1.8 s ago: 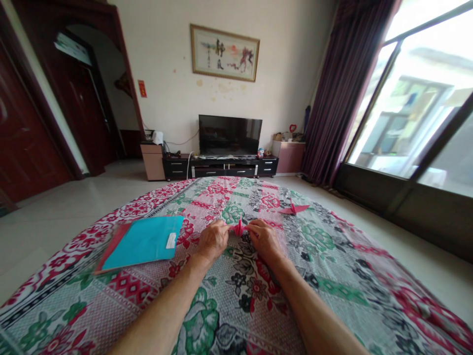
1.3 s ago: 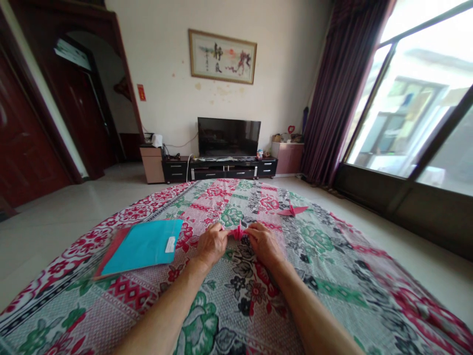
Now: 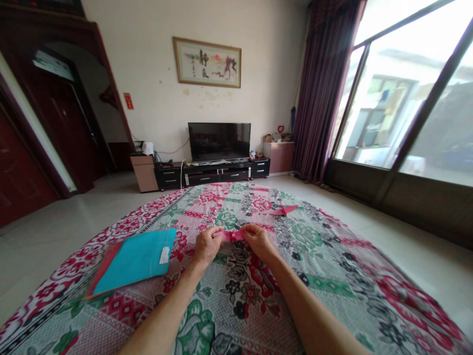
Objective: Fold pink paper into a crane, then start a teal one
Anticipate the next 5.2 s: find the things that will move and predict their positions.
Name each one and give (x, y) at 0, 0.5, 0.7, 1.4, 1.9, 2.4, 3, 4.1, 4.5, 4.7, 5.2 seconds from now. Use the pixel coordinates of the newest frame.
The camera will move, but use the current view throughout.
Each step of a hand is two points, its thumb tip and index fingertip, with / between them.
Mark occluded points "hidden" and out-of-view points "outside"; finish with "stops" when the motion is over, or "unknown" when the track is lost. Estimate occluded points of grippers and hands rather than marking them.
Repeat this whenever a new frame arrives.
left hand: (220, 234)/(224, 228) (222, 241)/(232, 236) (225, 242)/(232, 236) (222, 236)/(226, 237) (220, 237)/(227, 236) (219, 238)/(227, 237) (220, 237)/(225, 234) (217, 237)/(222, 238) stops
right hand: (245, 234)/(239, 230) (244, 241)/(235, 236) (242, 239)/(235, 237) (245, 236)/(240, 236) (246, 235)/(242, 235) (247, 235)/(244, 233) (246, 236)/(244, 235) (249, 235)/(246, 240) stops

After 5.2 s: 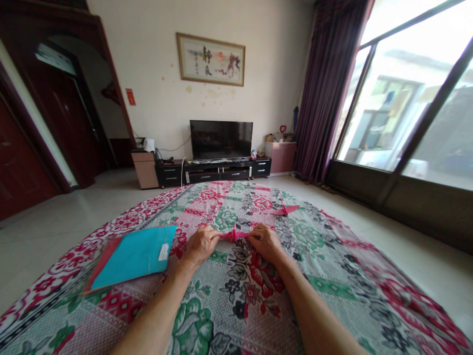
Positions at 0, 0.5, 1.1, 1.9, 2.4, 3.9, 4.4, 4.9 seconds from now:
pink paper crane: (234, 235) (233, 235) (233, 234) (233, 235) (233, 235) (290, 219) stops
left hand: (218, 236)/(222, 237) (222, 238)/(223, 229) (216, 238)/(222, 226) (212, 227)/(215, 224) (215, 226)/(217, 224) (276, 214)/(279, 217) stops
right hand: (250, 236)/(246, 239) (251, 239)/(248, 229) (253, 233)/(249, 225) (260, 222)/(252, 224) (253, 225)/(249, 228) (304, 221)/(296, 216) (305, 220)/(297, 211) (310, 217)/(302, 211)

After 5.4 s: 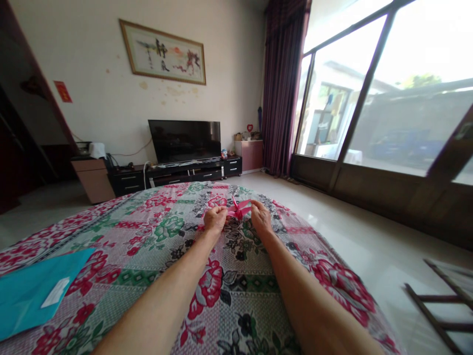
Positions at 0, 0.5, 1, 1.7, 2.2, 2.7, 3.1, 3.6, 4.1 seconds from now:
pink paper crane: (238, 213) (223, 214) (221, 213) (218, 214) (219, 213) (219, 211) (219, 210) (221, 208) (217, 207)
left hand: (227, 211)/(229, 209) (210, 208)/(212, 209) (209, 208)/(211, 208) (207, 208)/(209, 208) (207, 206)/(210, 208) (208, 205)/(211, 205) (208, 205)/(211, 206) (210, 203)/(212, 203) (204, 203)/(205, 202)
right hand: (254, 205)/(249, 202) (244, 205)/(240, 201) (239, 208)/(237, 206) (243, 207)/(239, 206) (243, 207)/(239, 206) (242, 207)/(239, 206) (242, 208)/(238, 207) (242, 208)/(239, 206) (246, 207)/(242, 204)

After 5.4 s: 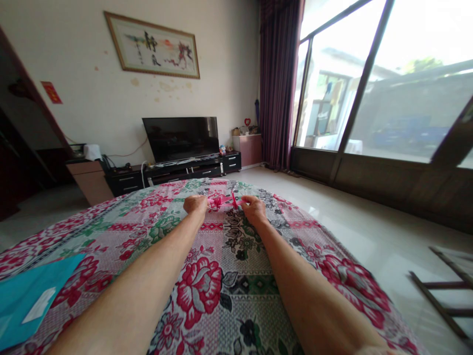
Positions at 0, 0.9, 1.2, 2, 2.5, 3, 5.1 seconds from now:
left hand: (205, 201)/(207, 200) (208, 199)/(210, 198) (209, 199)/(211, 198) (210, 198)/(211, 198) (212, 201)/(212, 199) (213, 199)/(215, 198) (147, 225)/(153, 225)
right hand: (243, 203)/(241, 198) (243, 204)/(238, 198) (243, 205)/(238, 199) (242, 204)/(238, 197) (242, 203)/(240, 197) (242, 204)/(239, 197) (180, 236)/(170, 234)

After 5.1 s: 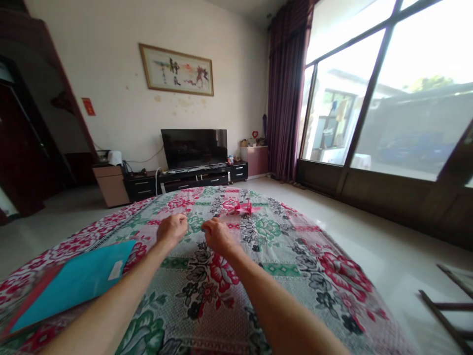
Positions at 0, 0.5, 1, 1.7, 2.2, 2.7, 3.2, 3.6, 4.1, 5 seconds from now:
plastic pack of colored paper: (75, 280) (88, 278) (100, 277) (102, 277) (107, 277) (108, 276) (107, 276) (107, 276) (105, 276) (89, 278)
teal paper sheet: hidden hidden hidden hidden hidden hidden hidden (118, 269) (126, 263) (128, 261)
right hand: (208, 230)/(200, 229) (148, 255)/(142, 246) (114, 273)/(128, 252) (113, 273)/(123, 265) (147, 250)/(147, 254) (133, 256)/(136, 250) (131, 260)/(144, 245) (139, 257)/(154, 241) (155, 246)/(156, 244) (162, 241)/(159, 241)

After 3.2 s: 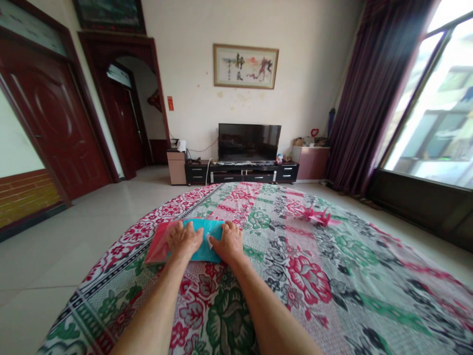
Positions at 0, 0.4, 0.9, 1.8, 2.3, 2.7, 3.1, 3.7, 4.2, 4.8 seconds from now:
teal paper sheet: hidden (202, 240) (208, 238) (211, 237) (230, 238) (257, 236) (266, 232) (264, 233) (270, 239) (273, 242)
left hand: (200, 227)/(190, 224) (199, 226)/(190, 223) (199, 226)/(190, 224) (216, 228)/(209, 225) (218, 229)/(209, 222) (235, 240)/(224, 225) (233, 238)/(228, 226) (222, 234)/(223, 225) (244, 243)/(255, 222) (255, 253)/(265, 249)
right hand: (212, 236)/(220, 226) (218, 236)/(227, 225) (230, 230)/(229, 229) (237, 228)/(234, 227) (255, 228)/(251, 225) (279, 233)/(277, 224) (289, 231)/(286, 224) (288, 233)/(284, 226) (293, 241)/(287, 230) (305, 254)/(292, 233)

